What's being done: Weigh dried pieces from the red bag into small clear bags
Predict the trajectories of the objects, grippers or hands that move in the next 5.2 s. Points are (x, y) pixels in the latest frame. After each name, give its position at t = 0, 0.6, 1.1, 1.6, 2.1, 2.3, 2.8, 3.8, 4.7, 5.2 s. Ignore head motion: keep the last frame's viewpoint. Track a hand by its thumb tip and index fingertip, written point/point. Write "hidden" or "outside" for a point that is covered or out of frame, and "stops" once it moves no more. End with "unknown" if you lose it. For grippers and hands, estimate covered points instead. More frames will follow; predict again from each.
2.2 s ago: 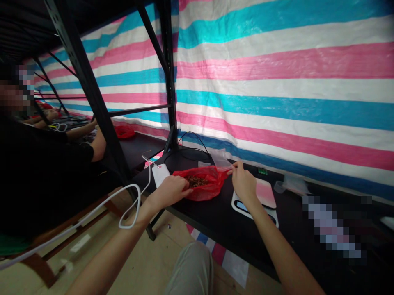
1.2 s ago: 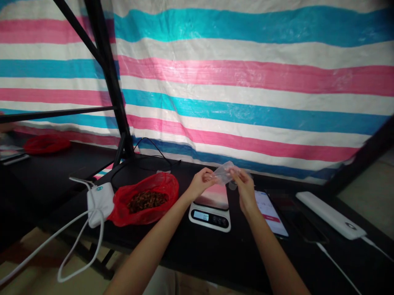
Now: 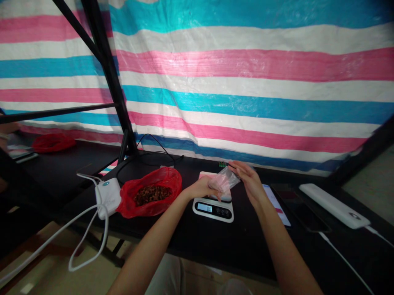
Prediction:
small clear zip bag: (225, 180) (218, 168) (222, 168) (223, 166) (220, 165) (221, 166) (223, 169) (219, 163) (215, 163) (215, 163)
left hand: (223, 196)/(223, 194) (221, 182)/(220, 179) (221, 179)/(222, 179) (215, 172)/(213, 173) (211, 173)/(212, 174) (210, 172)/(212, 175) (213, 172)/(213, 175) (214, 174)/(214, 175) (218, 176)/(216, 178) (218, 176)/(216, 179)
right hand: (236, 167)/(232, 161) (227, 171)/(226, 168) (222, 175)/(221, 174) (219, 180)/(219, 180) (224, 177)/(224, 176) (224, 177)/(225, 176) (224, 177)/(226, 177) (221, 176)/(221, 175) (218, 176)/(218, 177) (218, 177)/(218, 177)

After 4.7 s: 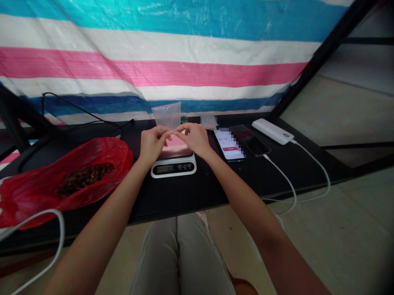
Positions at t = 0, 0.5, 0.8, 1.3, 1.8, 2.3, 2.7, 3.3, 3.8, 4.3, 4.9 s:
small clear zip bag: (167, 117) (168, 118) (169, 116) (171, 116) (195, 104) (207, 122) stops
small clear zip bag: hidden hidden hidden hidden hidden (108, 140) (108, 140) (103, 140) (140, 97) (163, 124) (159, 131)
left hand: (172, 132)/(172, 135) (171, 132)/(171, 137) (170, 131)/(172, 133) (168, 130)/(168, 132) (153, 119)/(165, 127) (137, 122)/(148, 129) (137, 125)/(148, 130) unknown
right hand: (172, 132)/(174, 134) (173, 134)/(174, 134) (175, 131)/(176, 131) (176, 127)/(177, 129) (200, 112)/(205, 111) (215, 119)/(217, 121) (168, 119)/(169, 119) (80, 141)/(86, 139) (118, 91)/(130, 93) (155, 117)/(160, 118) (155, 126)/(150, 122)

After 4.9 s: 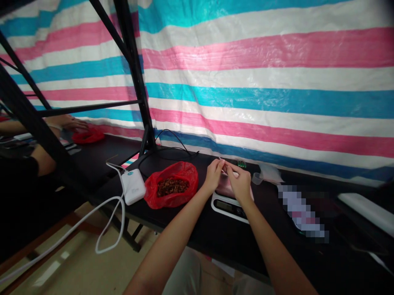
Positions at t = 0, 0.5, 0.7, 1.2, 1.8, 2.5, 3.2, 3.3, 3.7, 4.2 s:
small clear zip bag: (224, 169) (224, 166) (222, 164) (231, 169) (228, 168) (173, 168) (168, 176) (167, 176) (165, 178) (167, 175)
left hand: (223, 160)/(225, 169) (224, 160)/(223, 163) (223, 161)/(223, 164) (229, 171)/(229, 171) (222, 169)/(226, 172) (160, 170)/(167, 173) (162, 172)/(162, 170) (160, 171)/(161, 170) stops
right hand: (228, 166)/(223, 162) (226, 166)/(226, 158) (227, 165)/(223, 164) (235, 165)/(231, 165) (233, 167)/(231, 164) (178, 163)/(176, 168) (170, 169)/(170, 165) (169, 169)/(168, 166) (169, 169)/(168, 167) (172, 165)/(172, 164)

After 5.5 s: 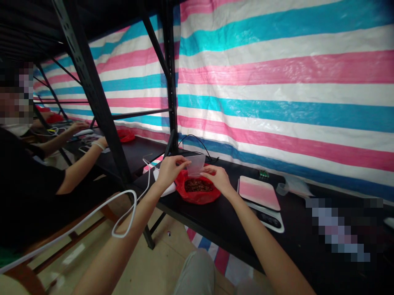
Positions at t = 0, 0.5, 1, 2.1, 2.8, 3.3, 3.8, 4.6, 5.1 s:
small clear zip bag: (195, 165) (194, 166) (202, 157) (249, 164) (247, 165) (252, 167) (251, 166) (249, 169) (295, 177)
left hand: (190, 161)/(189, 164) (190, 166)/(189, 163) (195, 168)/(194, 168) (254, 172)/(251, 172) (245, 172)/(245, 174) (252, 175)/(250, 175) (252, 175)/(250, 176) (253, 176)/(250, 183) (238, 167)/(239, 164)
right hand: (201, 173)/(200, 171) (201, 173)/(200, 173) (210, 170)/(209, 170) (265, 174)/(262, 177) (261, 176)/(258, 179) (259, 177)/(257, 179) (259, 177)/(256, 179) (261, 177)/(258, 182) (301, 177)/(310, 184)

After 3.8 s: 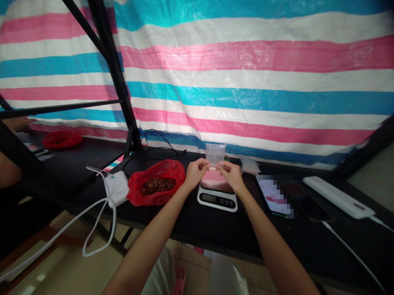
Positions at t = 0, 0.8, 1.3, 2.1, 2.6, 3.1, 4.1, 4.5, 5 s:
small clear zip bag: (215, 155) (213, 157) (249, 158) (250, 166) stops
left hand: (211, 165)/(210, 166) (211, 166)/(210, 173) (198, 158)/(199, 155) (198, 159)/(199, 159) (203, 167)/(205, 172) (200, 168)/(203, 173) (198, 165)/(198, 175) (201, 168)/(201, 177) (199, 187)/(197, 199)
right hand: (216, 165)/(215, 168) (218, 165)/(216, 170) (250, 159)/(257, 163) (259, 170)/(263, 167) (239, 198)/(235, 204) (234, 198)/(231, 203) (241, 173)/(242, 163) (239, 176)/(239, 168) (238, 175)/(239, 169)

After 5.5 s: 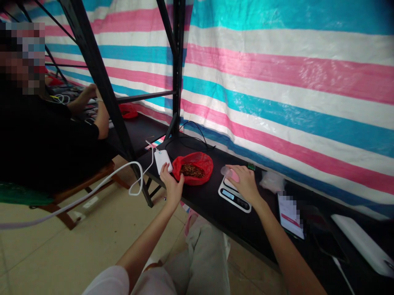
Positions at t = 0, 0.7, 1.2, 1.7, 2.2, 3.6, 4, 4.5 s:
small clear zip bag: (273, 180) (273, 180) (273, 180) (273, 180) (273, 180) (268, 169) (232, 163) (228, 166)
small clear plastic cup: (226, 171) (202, 169) (198, 171) (207, 168) (253, 182) (269, 194) stops
left hand: (181, 175)/(171, 164) (180, 169)/(182, 168) (183, 170)/(183, 167) (180, 175)/(177, 166) (227, 188)/(233, 187) (226, 166)/(224, 161) (231, 172)/(232, 173) (235, 174)/(233, 178)
right hand: (228, 175)/(226, 167) (204, 173)/(202, 171) (197, 176)/(197, 169) (206, 172)/(207, 165) (251, 185)/(254, 179) (277, 177)/(272, 173) (237, 178)/(231, 171) (238, 177)/(235, 171)

